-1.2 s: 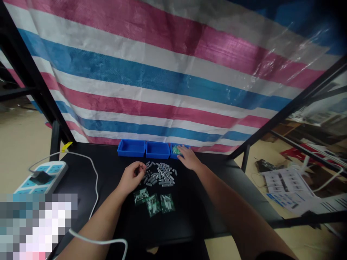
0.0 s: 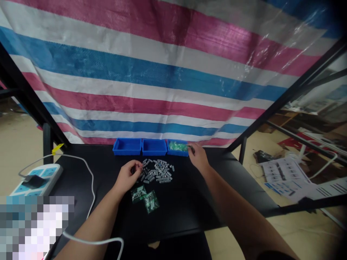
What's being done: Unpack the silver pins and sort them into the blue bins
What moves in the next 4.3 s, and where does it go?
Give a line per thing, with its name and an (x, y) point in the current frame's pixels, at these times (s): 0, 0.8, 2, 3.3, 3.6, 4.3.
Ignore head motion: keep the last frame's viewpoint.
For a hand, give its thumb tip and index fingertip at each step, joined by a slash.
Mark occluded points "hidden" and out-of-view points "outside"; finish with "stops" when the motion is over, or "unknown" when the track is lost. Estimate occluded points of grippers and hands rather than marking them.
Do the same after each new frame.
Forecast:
green plastic pin bag: (151, 201) (151, 201) (175, 146) (180, 149) stops
left hand: (142, 168)/(142, 167) (141, 167)/(142, 167) (141, 167)/(142, 167) (174, 212)/(188, 207) (176, 216)/(183, 203) (160, 210)/(167, 222)
right hand: (190, 148)/(186, 146) (173, 156)/(173, 145) (181, 147)/(177, 146) (195, 216)/(159, 206) (198, 212)/(168, 201) (173, 234)/(143, 214)

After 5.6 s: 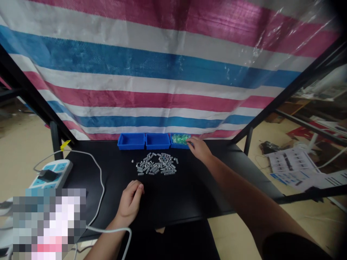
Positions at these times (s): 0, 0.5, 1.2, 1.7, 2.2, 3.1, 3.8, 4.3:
left hand: (143, 185)/(143, 195) (142, 185)/(142, 195) (143, 185)/(142, 196) (145, 186)/(148, 190) (177, 221)/(180, 205) (154, 193)/(158, 220) (133, 162)/(134, 167) (132, 161)/(136, 156)
right hand: (188, 142)/(185, 142) (185, 143)/(183, 143) (178, 149)/(180, 138) (177, 163)/(179, 148) (196, 211)/(168, 209) unknown

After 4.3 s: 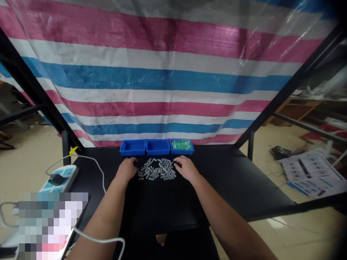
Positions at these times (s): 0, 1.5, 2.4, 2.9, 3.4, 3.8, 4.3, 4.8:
short silver pin: hidden (165, 158) (160, 145) hidden hidden hidden hidden hidden
left hand: (133, 166)/(137, 161) (143, 162)/(146, 161) (144, 162)/(146, 161) (146, 162)/(147, 162) (145, 161)/(145, 162) (143, 161)/(144, 161) (143, 159)/(139, 155) (143, 159)/(140, 152)
right hand: (176, 164)/(173, 161) (167, 160)/(165, 159) (160, 147)/(160, 144) (157, 165)/(155, 162) (156, 151)/(155, 151) (152, 154)/(151, 154) (146, 159)/(142, 158) (153, 148)/(151, 148)

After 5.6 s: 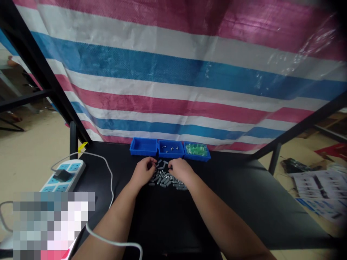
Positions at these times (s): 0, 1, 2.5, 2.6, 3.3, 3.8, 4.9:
right hand: (171, 170)/(168, 169) (173, 151)/(172, 148) (166, 172)/(162, 173) (166, 173)/(162, 173) (171, 153)/(168, 151) (166, 166)/(163, 165) (173, 150)/(172, 147)

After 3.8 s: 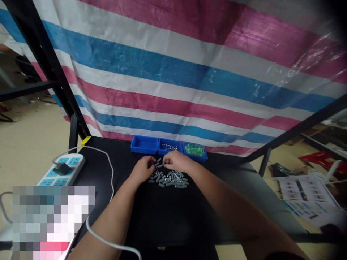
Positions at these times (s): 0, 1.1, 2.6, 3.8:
right hand: (166, 164)/(164, 163) (173, 149)/(172, 146) (183, 140)/(182, 140) (182, 169)/(180, 167)

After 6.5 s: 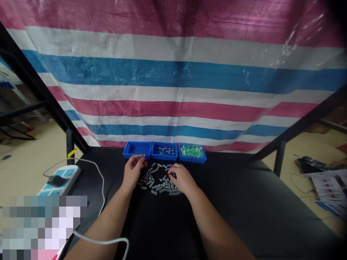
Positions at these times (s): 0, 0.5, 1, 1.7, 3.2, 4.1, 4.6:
long silver pin: (143, 157) hidden hidden (136, 151) stops
short silver pin: hidden (168, 169) (171, 157) hidden hidden hidden hidden
left hand: (144, 158)/(143, 156) (139, 155)/(138, 152) (143, 158)/(141, 151) (151, 166)/(151, 164) (145, 158)/(144, 155) (149, 162)/(146, 151) (151, 168)/(153, 167)
right hand: (171, 175)/(168, 175) (170, 169)/(169, 171) (170, 156)/(172, 156) (173, 169)/(169, 165) (166, 158)/(168, 152) (171, 169)/(168, 167) (161, 183)/(157, 183)

